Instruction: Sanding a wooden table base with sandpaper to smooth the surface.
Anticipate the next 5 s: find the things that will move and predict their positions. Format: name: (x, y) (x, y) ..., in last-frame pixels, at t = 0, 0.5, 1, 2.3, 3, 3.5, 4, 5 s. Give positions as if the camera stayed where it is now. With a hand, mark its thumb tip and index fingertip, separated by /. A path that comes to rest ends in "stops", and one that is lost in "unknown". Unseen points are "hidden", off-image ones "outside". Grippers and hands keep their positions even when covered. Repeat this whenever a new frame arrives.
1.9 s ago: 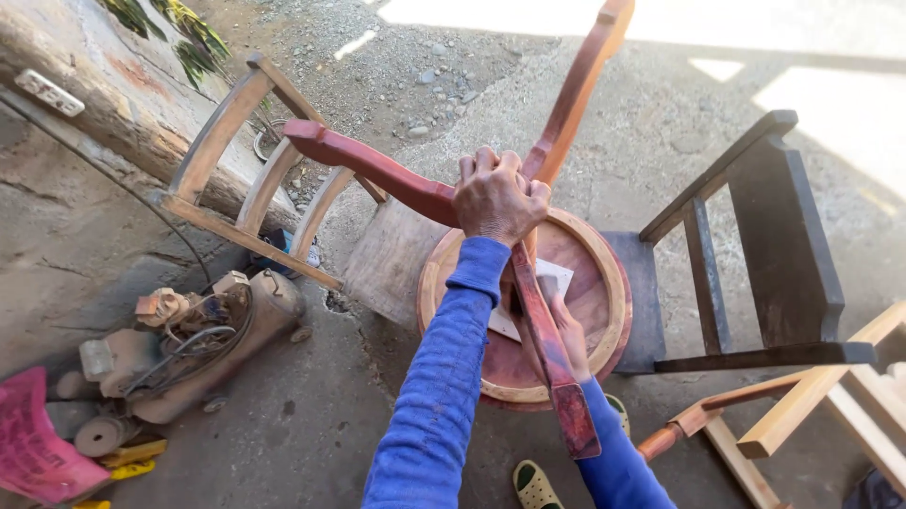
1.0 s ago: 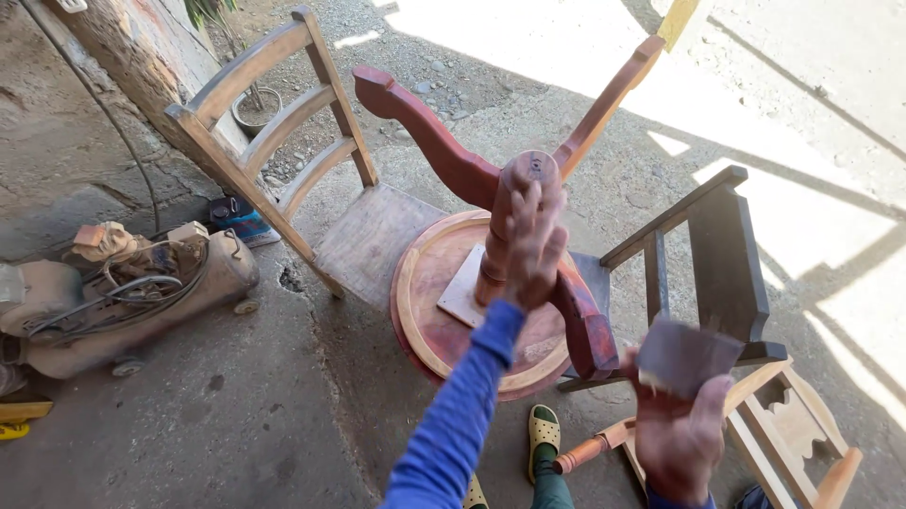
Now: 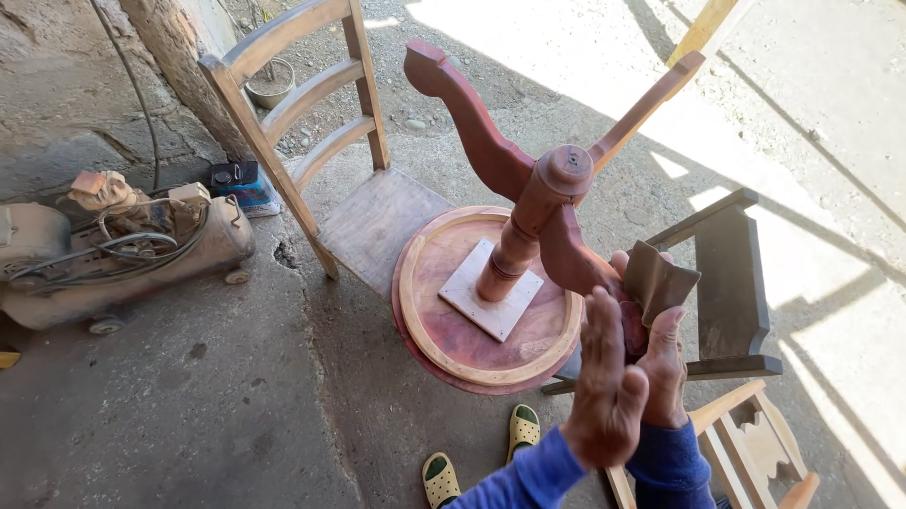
sandpaper sheet: (655, 283) (610, 363) (613, 308) (612, 303) (590, 280) (587, 266) (602, 264) (498, 272)
round three-legged wooden pedestal table: (515, 252) (521, 245) (530, 239) (514, 254) (515, 249) (524, 243) (522, 235) (520, 231)
left hand: (630, 376)/(605, 299) (606, 377)/(617, 355) (612, 347)/(611, 310) (617, 336)/(622, 296) (593, 306)/(603, 272) (589, 276)/(596, 250) (594, 270)/(610, 244) (508, 268)/(504, 258)
right hand: (691, 312)/(637, 262) (663, 375)/(640, 353) (672, 283)/(617, 253) (681, 295)/(612, 258) (640, 306)/(620, 259) (638, 311)/(621, 256) (633, 308)/(613, 257) (601, 200)/(613, 170)

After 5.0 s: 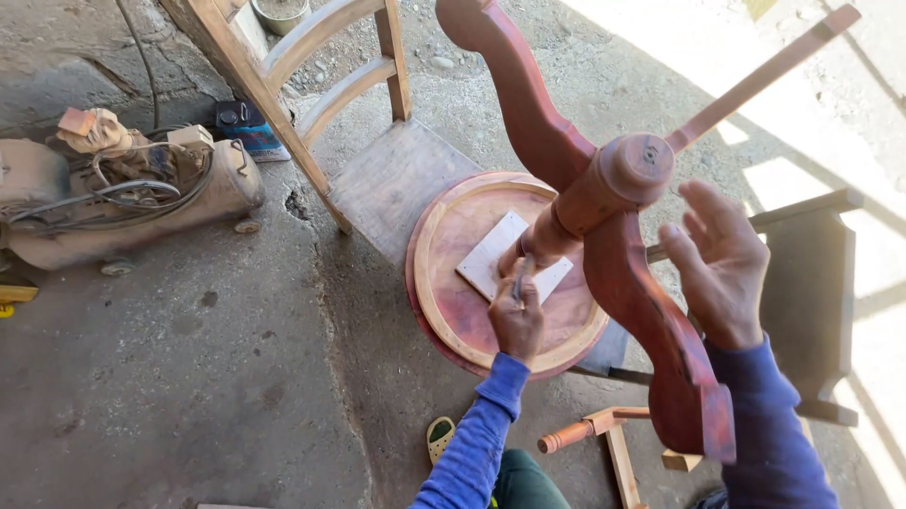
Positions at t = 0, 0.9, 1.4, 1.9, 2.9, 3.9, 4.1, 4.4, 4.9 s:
sandpaper sheet: (520, 279) (532, 235) (530, 228) (531, 214) (530, 217) (524, 235) (536, 219) (514, 237) (562, 197)
round three-legged wooden pedestal table: (552, 233) (536, 208) (533, 232) (531, 231) (527, 230) (518, 229) (523, 223) stops
left hand: (532, 277)/(528, 262) (539, 233)/(542, 219) (532, 221)/(541, 205) (530, 203)/(544, 200) (536, 212)/(552, 204) (531, 225)/(543, 207) (535, 220)/(548, 200) (518, 241)/(527, 220) (561, 206)/(560, 182)
right hand: (673, 227)/(692, 185) (609, 149)/(617, 129) (615, 153)/(617, 147) (621, 160)/(614, 150) (605, 164)/(605, 159) (607, 160)/(607, 154) (609, 158)/(603, 151) stops

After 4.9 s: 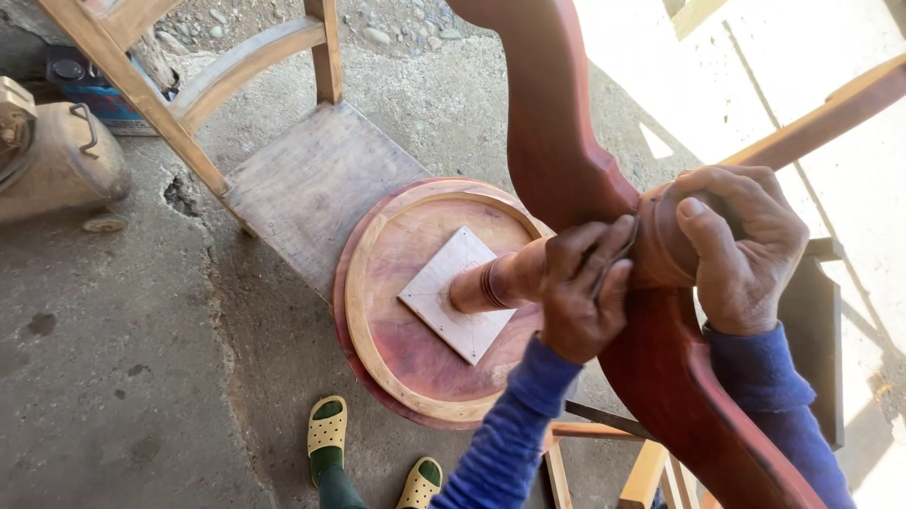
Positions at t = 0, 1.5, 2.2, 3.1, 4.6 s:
sandpaper sheet: (617, 252) (672, 236) (609, 279) (598, 298) (505, 338)
round three-legged wooden pedestal table: (545, 269) (567, 271) (551, 278) (550, 269) (543, 279)
left hand: (617, 266)/(616, 230) (664, 262)/(664, 227) (607, 277)/(607, 248) (614, 307)/(613, 279) (534, 328)/(537, 305)
right hand: (699, 213)/(690, 190) (725, 209)/(705, 184) (705, 213)/(697, 186) (704, 204)/(692, 181) (705, 212)/(694, 189)

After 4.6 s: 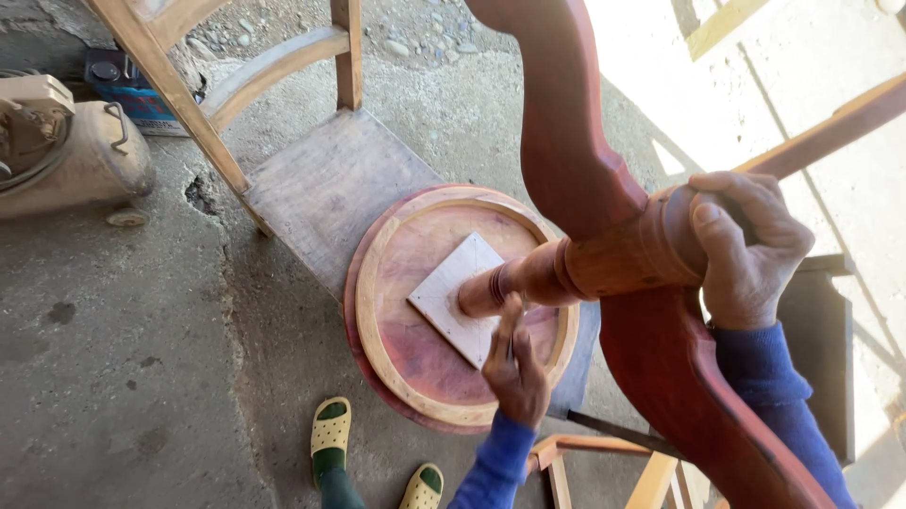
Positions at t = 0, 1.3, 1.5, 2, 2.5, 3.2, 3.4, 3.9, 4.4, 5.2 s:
sandpaper sheet: (512, 332) (556, 227) (568, 236) (584, 218) (555, 242) (554, 232) (552, 220) (631, 344) (528, 285) (528, 275)
round three-legged wooden pedestal table: (552, 273) (569, 246) (569, 255) (558, 239) (578, 212) (588, 206) (595, 220) (636, 286) (655, 297) (677, 308)
left hand: (542, 323)/(545, 302) (561, 238)/(571, 224) (554, 230)/(571, 215) (588, 222)/(569, 177) (599, 266)/(589, 199) (574, 243)/(558, 203) (567, 246)/(553, 212) (655, 356)/(642, 317) (512, 304)/(582, 258) (513, 319)/(564, 263)
right hand: (711, 211)/(701, 189) (681, 200)/(707, 158) (684, 193)/(715, 170) (678, 217)/(707, 175) (669, 208)/(699, 169) (670, 189)/(699, 154) (670, 178)/(699, 145) (685, 186)/(722, 158) (678, 192)/(710, 168) (688, 200)/(723, 174)

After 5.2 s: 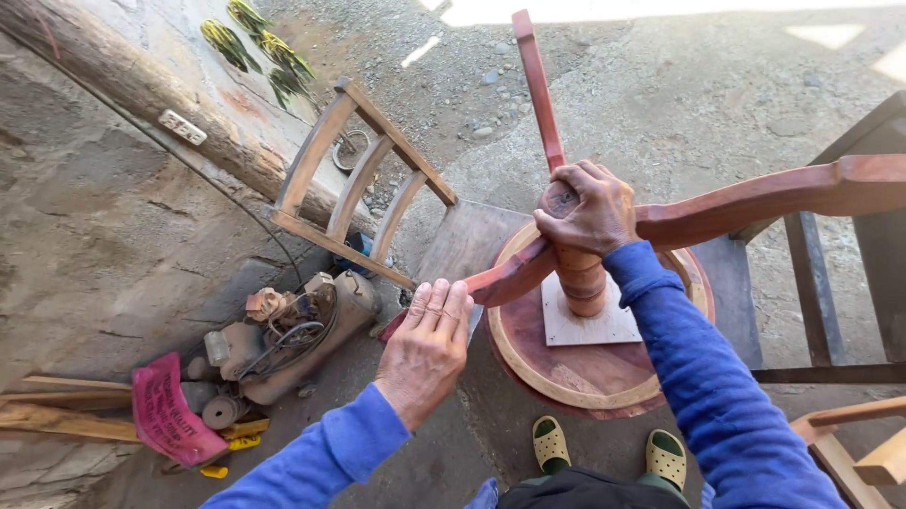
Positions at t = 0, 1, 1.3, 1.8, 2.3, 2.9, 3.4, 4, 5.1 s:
sandpaper sheet: (450, 305) (526, 243) (529, 242) (497, 222) (452, 257) (398, 300) (517, 262) (505, 267) (441, 319)
round three-legged wooden pedestal table: (580, 271) (583, 272) (585, 266) (582, 261) (591, 268) (574, 275) (539, 267) (513, 250) (559, 278)
left hand: (456, 329)/(467, 290) (531, 258)/(522, 230) (533, 256)/(522, 227) (522, 240)/(506, 219) (552, 256)/(525, 223) (394, 296)/(419, 288) (524, 259)/(539, 268) (488, 270)/(518, 257) (412, 326)/(448, 319)
right hand: (539, 211)/(555, 181) (552, 189)/(553, 184) (559, 183)/(553, 179) (555, 171)/(550, 169) (541, 188)/(551, 175) (539, 214)/(557, 184) (547, 192)/(555, 189) (550, 191)/(555, 191) (568, 186)/(582, 174)

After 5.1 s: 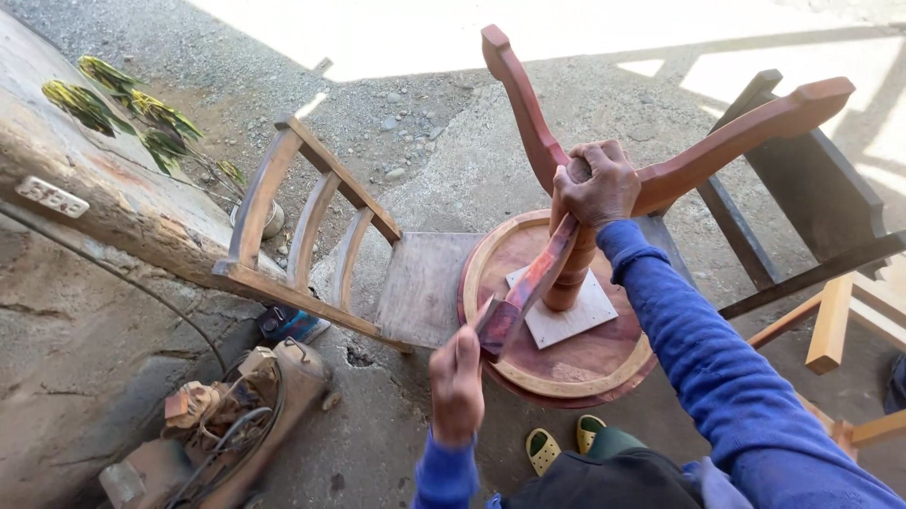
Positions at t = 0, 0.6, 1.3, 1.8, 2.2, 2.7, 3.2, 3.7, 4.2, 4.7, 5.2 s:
sandpaper sheet: (484, 318) (442, 356) (648, 203) (555, 282) (574, 227) (589, 252) (533, 325) (475, 340) (469, 385) (541, 415) (494, 394)
round three-legged wooden pedestal table: (571, 259) (585, 253) (579, 226) (557, 232) (599, 222) (582, 232) (547, 226) (533, 212) (547, 218) (555, 236) (535, 252)
left hand: (459, 332)/(486, 319) (423, 344)/(457, 326) (541, 189)/(553, 185) (610, 150)/(617, 149) (618, 151)/(624, 150) (614, 160)/(620, 157) (607, 160)/(613, 156) (604, 162)/(609, 157) (617, 160)/(623, 158) (637, 168)/(634, 160) (560, 333)/(551, 349)
right hand: (562, 170)/(572, 157) (587, 217)/(599, 190) (655, 201)/(639, 180) (568, 280)/(566, 258) (579, 246)/(575, 227) (598, 257)/(601, 241) (539, 345)/(544, 311) (504, 377)/(505, 341) (497, 416)/(504, 378) (515, 449)/(515, 427) (460, 389)/(494, 393)

